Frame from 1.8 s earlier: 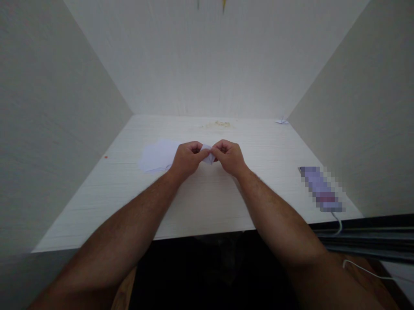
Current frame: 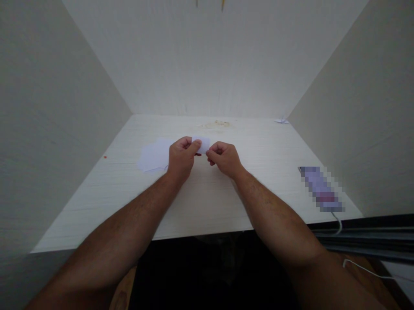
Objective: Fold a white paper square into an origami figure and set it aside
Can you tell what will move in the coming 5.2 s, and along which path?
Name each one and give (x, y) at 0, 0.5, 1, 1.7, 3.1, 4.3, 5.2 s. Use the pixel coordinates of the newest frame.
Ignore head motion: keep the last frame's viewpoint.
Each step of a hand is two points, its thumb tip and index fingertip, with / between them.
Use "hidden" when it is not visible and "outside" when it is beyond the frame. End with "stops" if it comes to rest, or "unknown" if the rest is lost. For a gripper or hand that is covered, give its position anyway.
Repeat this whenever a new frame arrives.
small folded white paper: (202, 145) (202, 149) (201, 151) (202, 150) (206, 153) stops
left hand: (201, 142)/(199, 147) (209, 150)/(204, 151) (205, 146)/(202, 149) (190, 132)/(198, 146) (207, 149)/(203, 150) (202, 146)/(204, 148) (206, 145)/(202, 147)

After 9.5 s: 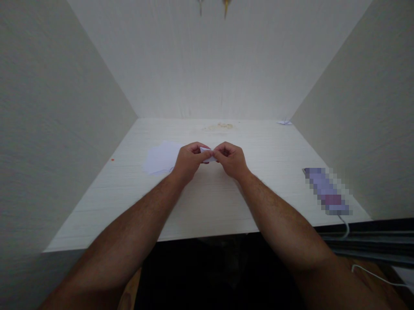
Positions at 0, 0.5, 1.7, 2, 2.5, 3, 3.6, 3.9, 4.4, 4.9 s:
small folded white paper: (208, 155) (208, 155) (208, 156) (209, 155) (210, 159) (209, 155) (213, 160) (213, 161) (216, 162) (212, 159)
right hand: (212, 152)/(215, 155) (212, 152)/(216, 155) (212, 153)/(216, 156) (213, 152)/(217, 155) (212, 153)/(216, 157) (212, 151)/(216, 155) (217, 155)/(219, 157) (216, 157)/(220, 158) (219, 156)/(224, 157) (213, 156)/(217, 159)

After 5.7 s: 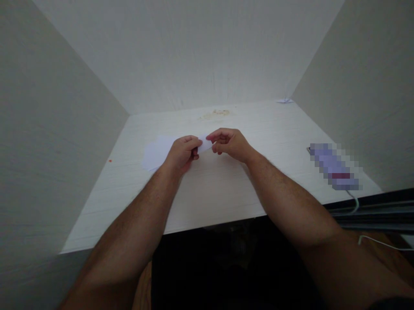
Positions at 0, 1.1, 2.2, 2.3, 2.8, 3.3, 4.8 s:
right hand: (213, 149)/(208, 140) (213, 143)/(215, 142) (208, 144)/(210, 143) (208, 146)/(210, 149) stops

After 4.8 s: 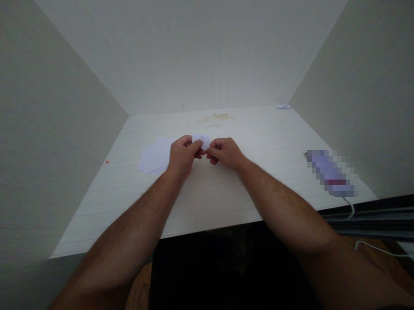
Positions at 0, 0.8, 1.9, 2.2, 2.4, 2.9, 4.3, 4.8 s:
left hand: (203, 142)/(200, 144) (208, 145)/(204, 150) (211, 151)/(206, 155) (211, 151)/(206, 155) (206, 146)/(202, 149) (201, 142)/(196, 145) (205, 142)/(201, 149) (205, 142)/(201, 148)
right hand: (206, 151)/(209, 155) (207, 146)/(213, 151) (212, 145)/(214, 147) (210, 143)/(214, 148) (206, 145)/(213, 149) (206, 148)/(209, 151) stops

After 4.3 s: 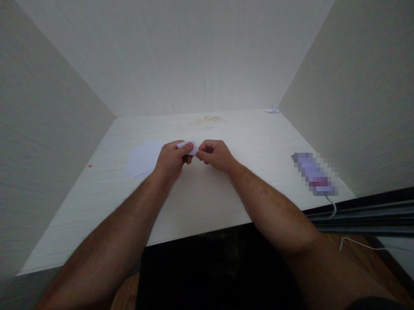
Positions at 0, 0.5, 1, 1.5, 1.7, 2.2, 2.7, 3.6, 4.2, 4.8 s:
small folded white paper: (190, 148) (191, 149) (191, 144) (197, 150) (195, 148) (198, 151) (197, 153) (197, 152) (197, 153) (196, 145)
left hand: (195, 146)/(191, 152) (195, 146)/(191, 152) (179, 130)/(185, 144) (197, 155)/(196, 140) (195, 152)/(192, 137) (197, 149)/(194, 150) (196, 147)/(193, 151) (195, 145)/(196, 148) (197, 146)/(196, 148) (194, 143)/(193, 140)
right hand: (195, 154)/(201, 156) (196, 153)/(201, 156) (197, 149)/(202, 152) (198, 147)/(199, 141) (200, 145)/(199, 144) (200, 147)/(202, 149) (200, 148)/(197, 146) (202, 149)/(198, 150) (202, 149)/(198, 151) (198, 145)/(199, 143)

